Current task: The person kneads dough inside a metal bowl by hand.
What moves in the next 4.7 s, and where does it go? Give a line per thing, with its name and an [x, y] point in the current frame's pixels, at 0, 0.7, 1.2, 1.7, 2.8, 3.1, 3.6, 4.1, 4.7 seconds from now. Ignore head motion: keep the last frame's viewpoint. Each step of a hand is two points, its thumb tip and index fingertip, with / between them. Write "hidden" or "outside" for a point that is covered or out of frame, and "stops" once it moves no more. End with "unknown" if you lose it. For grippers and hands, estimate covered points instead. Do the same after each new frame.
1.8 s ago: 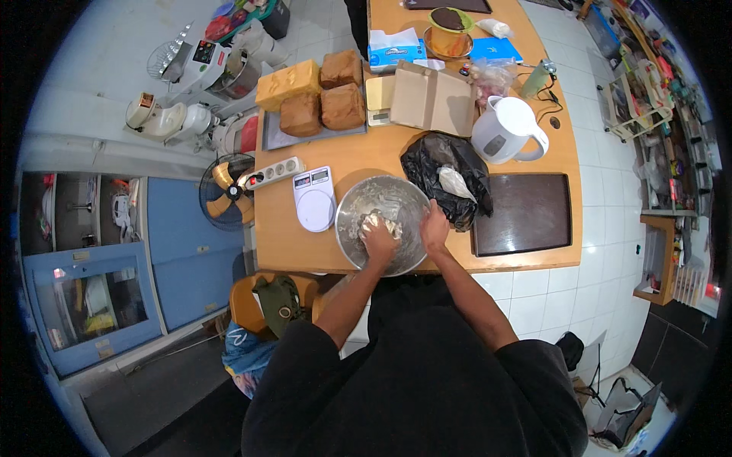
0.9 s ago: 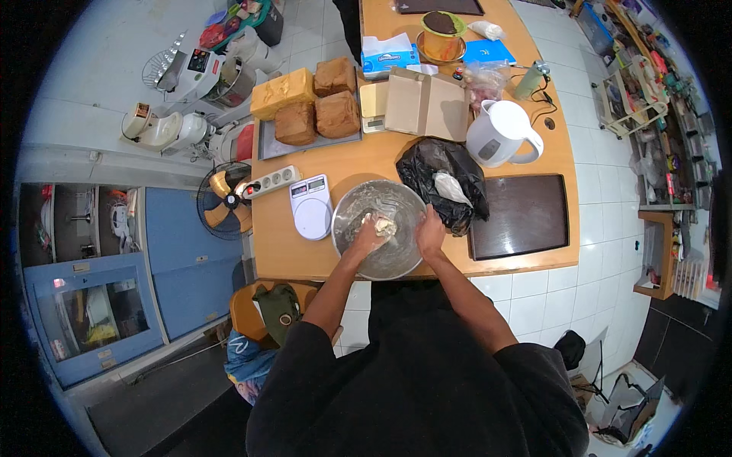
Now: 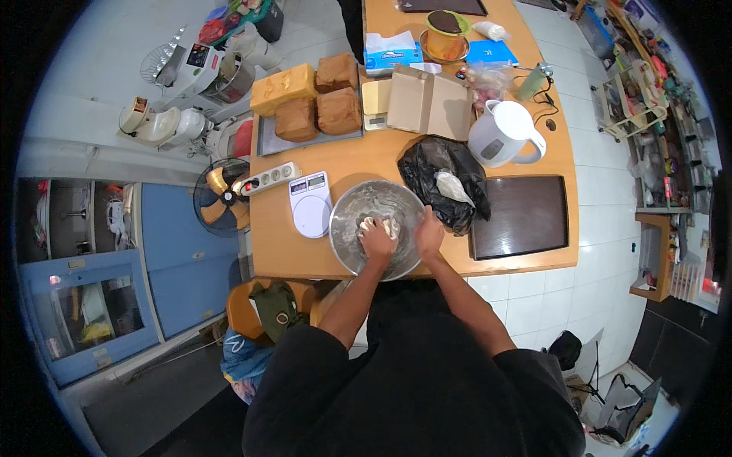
lump of pale dough: [380, 230] [392, 223] [384, 220] [391, 238] [381, 221] [376, 228] [384, 248] [393, 244] [393, 224]
left hand: [390, 231]/[379, 218] [394, 211]/[384, 214] [379, 229]/[375, 215] [390, 255]/[388, 235] [380, 221]/[378, 211] [381, 243]/[375, 217] [384, 259]/[389, 233] [401, 253]/[395, 232] [392, 228]/[393, 211]

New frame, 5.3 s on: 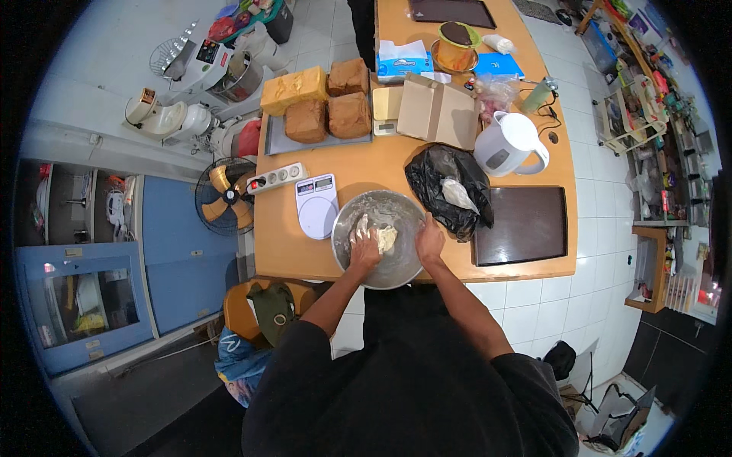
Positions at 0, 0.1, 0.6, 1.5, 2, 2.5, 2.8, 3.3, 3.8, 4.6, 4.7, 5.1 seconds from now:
lump of pale dough: [383, 239] [383, 242] [397, 254] [400, 241] [400, 234] [398, 234] [391, 241] [397, 241] [399, 239] [388, 249] stops
left hand: [377, 254]/[373, 224] [379, 260]/[377, 226] [403, 261]/[401, 238] [412, 241]/[405, 235] [401, 222]/[393, 221] [399, 234]/[401, 222] [402, 256]/[402, 240] [404, 252]/[384, 233] [398, 246]/[399, 231] [391, 258]/[385, 234] [391, 260]/[389, 234] [393, 263]/[385, 241]

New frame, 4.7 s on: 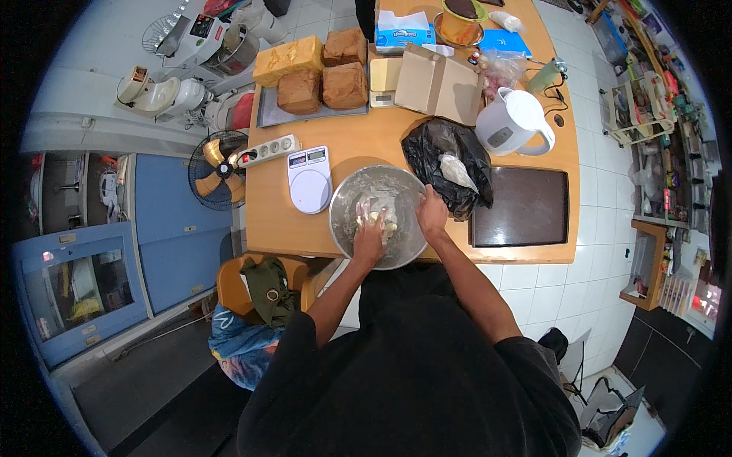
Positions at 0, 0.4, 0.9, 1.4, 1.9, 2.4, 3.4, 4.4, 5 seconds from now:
lump of pale dough: [382, 224] [382, 224] [390, 232] [383, 230] [382, 225] [389, 208] [386, 218] [390, 227] [375, 207]
left hand: [385, 237]/[383, 209] [387, 240]/[379, 217] [390, 228]/[387, 218] [381, 249]/[380, 224] [384, 238]/[375, 212] [401, 207]/[400, 188] [391, 247]/[389, 227] [399, 235]/[400, 226] [385, 209]/[390, 194]
right hand: [422, 197]/[426, 193] [423, 196]/[426, 193] [419, 198]/[421, 193] [424, 198]/[426, 188] [424, 198]/[428, 187] [424, 199]/[428, 191] [422, 192]/[425, 186] stops

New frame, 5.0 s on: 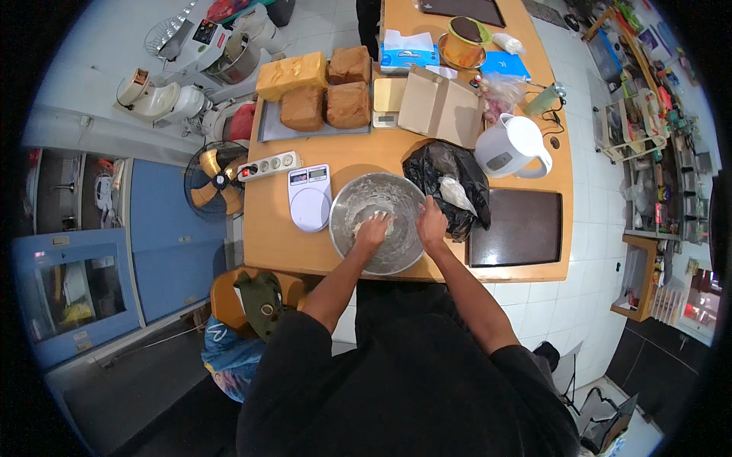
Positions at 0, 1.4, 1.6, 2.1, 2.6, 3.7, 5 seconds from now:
large metal mixing bowl: [380, 224] [381, 228] [382, 229] [382, 227] [379, 232] [377, 238] [372, 236]
lump of pale dough: [374, 226] [383, 236] [383, 236] [390, 233] [389, 242] [383, 231] [388, 242]
left hand: [384, 228]/[389, 213] [382, 252]/[374, 226] [388, 256]/[381, 232] [391, 250]/[387, 236] [386, 253]/[386, 233] [387, 214]/[375, 224] [398, 250]/[390, 233]
right hand: [421, 208]/[426, 202] [424, 212]/[426, 209] [425, 214]/[427, 208] [425, 217]/[427, 209] [423, 218]/[423, 210] [418, 221]/[419, 216] [414, 218]/[416, 212]

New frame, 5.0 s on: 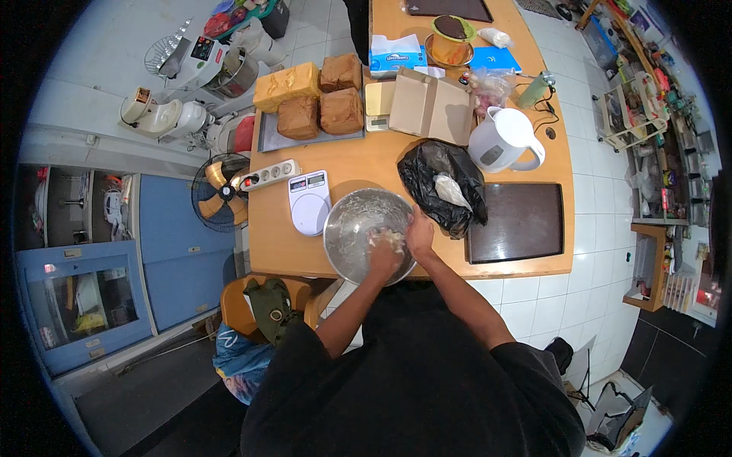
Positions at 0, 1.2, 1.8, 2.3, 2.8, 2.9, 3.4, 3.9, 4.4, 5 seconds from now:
lump of pale dough: [389, 242] [379, 230] [376, 242] [380, 243] [385, 244] [381, 243] [381, 233] [379, 240] stops
left hand: [399, 250]/[391, 233] [379, 224]/[372, 218] [378, 265]/[382, 250] [378, 253]/[367, 236] [399, 244]/[393, 232] [395, 246]/[391, 235] [388, 236]/[381, 228] [380, 249]/[376, 242] [372, 249]/[379, 226] [371, 252]/[357, 234]

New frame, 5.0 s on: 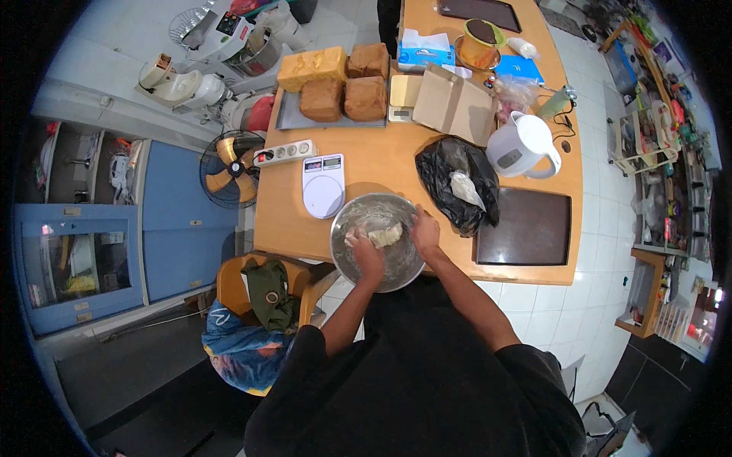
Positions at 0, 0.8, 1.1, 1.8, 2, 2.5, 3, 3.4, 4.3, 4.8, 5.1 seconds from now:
lump of pale dough: [385, 235] [392, 235] [389, 224] [384, 221] [383, 223] [384, 232] [391, 228] [398, 237] [394, 237] stops
left hand: [379, 242]/[366, 222] [404, 238]/[398, 223] [394, 223]/[387, 217] [378, 229]/[378, 219] [373, 226]/[374, 206] [393, 262]/[395, 249] [378, 221]/[370, 219] [401, 256]/[409, 233] [404, 246]/[404, 231] [397, 229]/[389, 223] [396, 233]/[392, 228]

